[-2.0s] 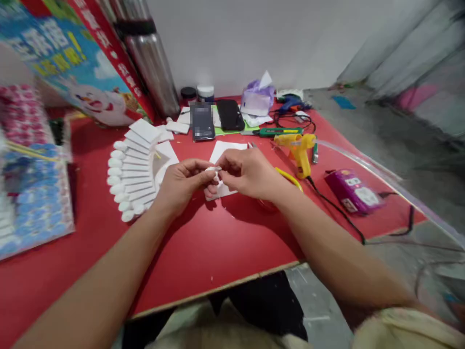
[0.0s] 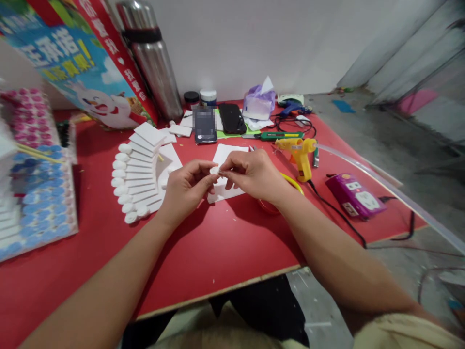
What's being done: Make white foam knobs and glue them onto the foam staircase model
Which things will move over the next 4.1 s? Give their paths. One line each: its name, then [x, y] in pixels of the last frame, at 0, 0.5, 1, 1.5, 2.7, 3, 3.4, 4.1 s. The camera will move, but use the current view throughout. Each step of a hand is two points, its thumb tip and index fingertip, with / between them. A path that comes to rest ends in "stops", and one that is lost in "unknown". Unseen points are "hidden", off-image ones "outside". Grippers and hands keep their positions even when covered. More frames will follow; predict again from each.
yellow hot glue gun: [300, 152] [300, 152] [300, 152] [299, 147] [241, 166] stops
left hand: [221, 177]/[218, 168] [224, 174]/[221, 172] [219, 167]/[216, 173] [213, 168]/[207, 172] [211, 163]/[206, 169] stops
right hand: [221, 174]/[223, 178] [234, 166]/[236, 173] [300, 172]/[306, 166] [291, 157]/[293, 161] [242, 177]/[252, 197] [241, 178]/[253, 198] [242, 176]/[257, 199] [242, 177]/[257, 200]

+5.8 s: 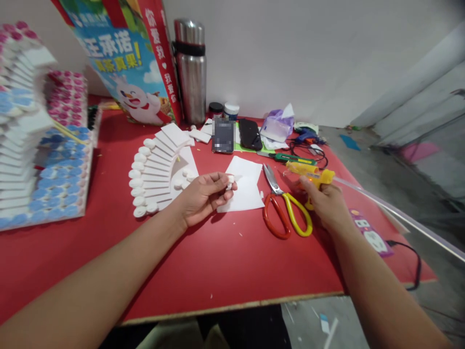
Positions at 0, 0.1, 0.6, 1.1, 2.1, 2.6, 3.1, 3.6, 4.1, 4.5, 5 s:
yellow hot glue gun: hidden [317, 174] [292, 200] [287, 201] [283, 204] [309, 177] [310, 183] stops

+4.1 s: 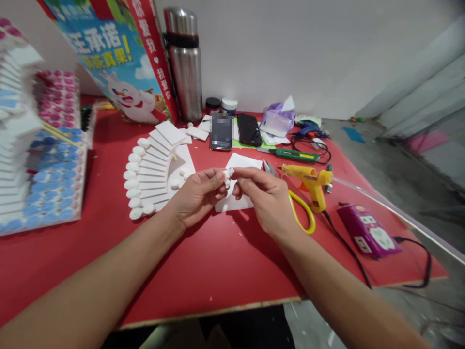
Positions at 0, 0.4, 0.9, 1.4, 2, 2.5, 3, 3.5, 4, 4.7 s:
small white foam knob: [228, 174] [227, 174] [227, 175] [229, 179] [227, 179] [232, 183] [232, 186] [236, 182] [234, 184] [227, 177]
left hand: [230, 173]/[227, 183] [231, 173]/[225, 185] [230, 175]/[227, 186] [235, 177]/[229, 183] [237, 184]/[226, 176] [240, 190]/[238, 181] [241, 193]/[237, 185] [239, 187]/[235, 177] [242, 187]/[239, 182] [233, 179]/[227, 175]
right hand: [239, 180]/[232, 173] [243, 182]/[230, 175] [244, 183]/[226, 177] [247, 188]/[227, 180] [246, 192]/[225, 180] [245, 173]/[250, 182] [234, 180]/[244, 192] [252, 164]/[259, 181] [237, 180]/[245, 183] [280, 208]/[285, 196]

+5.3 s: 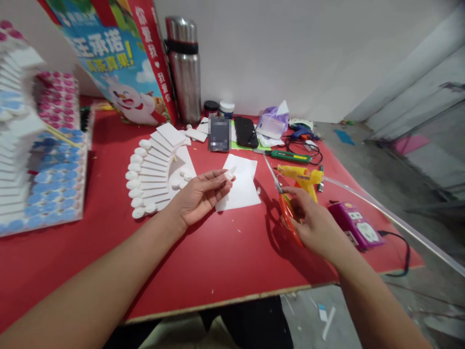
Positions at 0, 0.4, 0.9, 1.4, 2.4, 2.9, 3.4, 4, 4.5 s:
small white foam knob: [229, 175] [235, 182] [232, 187] [238, 190] [235, 184] [233, 166] [121, 145] [133, 157] [144, 132]
yellow hot glue gun: [305, 177] [305, 177] [305, 177] [305, 177] [305, 177] [303, 176] [286, 163] [253, 136] [223, 129]
red and yellow handled scissors: [283, 199] [264, 207] [261, 206] [264, 209] [255, 196] stops
white foam staircase model: [158, 172] [158, 172] [158, 172] [158, 172] [158, 172] [158, 172] [160, 170] [170, 180] [159, 166]
left hand: [224, 178]/[227, 173] [229, 187]/[231, 177] [233, 191]/[236, 183] [236, 190]/[236, 186] [237, 185]/[235, 176] [234, 168]/[234, 162] [125, 141]/[121, 142] [140, 151]/[137, 154] [147, 132]/[147, 129]
right hand: [280, 212]/[280, 192] [249, 239]/[259, 197] [248, 227]/[257, 200] [256, 221]/[261, 207] [289, 202]/[294, 210] [292, 188]/[304, 199] unknown

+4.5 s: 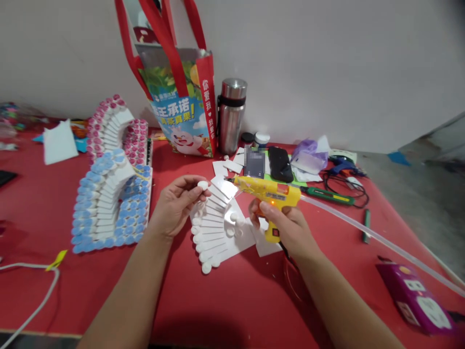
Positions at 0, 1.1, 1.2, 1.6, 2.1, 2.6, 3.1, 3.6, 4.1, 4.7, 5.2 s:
small white foam knob: [203, 185] [220, 194] [220, 195] [221, 195] [220, 195] [221, 196] [220, 193] [196, 189] [204, 190] stops
yellow hot glue gun: [272, 194] [278, 205] [277, 207] [273, 208] [273, 209] [273, 210] [270, 210] [287, 199] [289, 201] [290, 200] [315, 196]
left hand: [206, 188]/[204, 181] [221, 197]/[219, 190] [222, 198]/[219, 191] [222, 198]/[220, 190] [222, 198]/[220, 190] [221, 197]/[220, 190] [220, 195]/[217, 189] [200, 191]/[197, 185] [206, 193]/[208, 187] stops
right hand: [260, 202]/[253, 216] [275, 208]/[265, 224] [272, 210]/[262, 226] [266, 214]/[262, 235] [266, 213]/[267, 239] [265, 213]/[269, 240] [263, 214]/[266, 239] [282, 201]/[265, 213] [282, 199]/[266, 211] [283, 199]/[267, 212] [301, 194]/[284, 206]

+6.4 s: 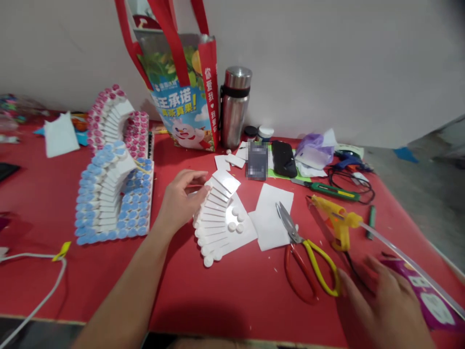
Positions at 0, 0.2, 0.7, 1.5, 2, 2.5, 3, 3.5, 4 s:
white foam staircase model: [219, 218] [219, 218] [219, 218] [219, 218] [219, 218] [219, 218] [219, 218] [222, 224] [229, 222]
left hand: [208, 185]/[208, 175] [198, 177]/[201, 174] [206, 188]/[206, 186] [211, 192]/[211, 191] [213, 193]/[212, 188] [213, 192]/[213, 191] [213, 193]/[213, 187] [215, 198]/[214, 188] [211, 194]/[214, 196]

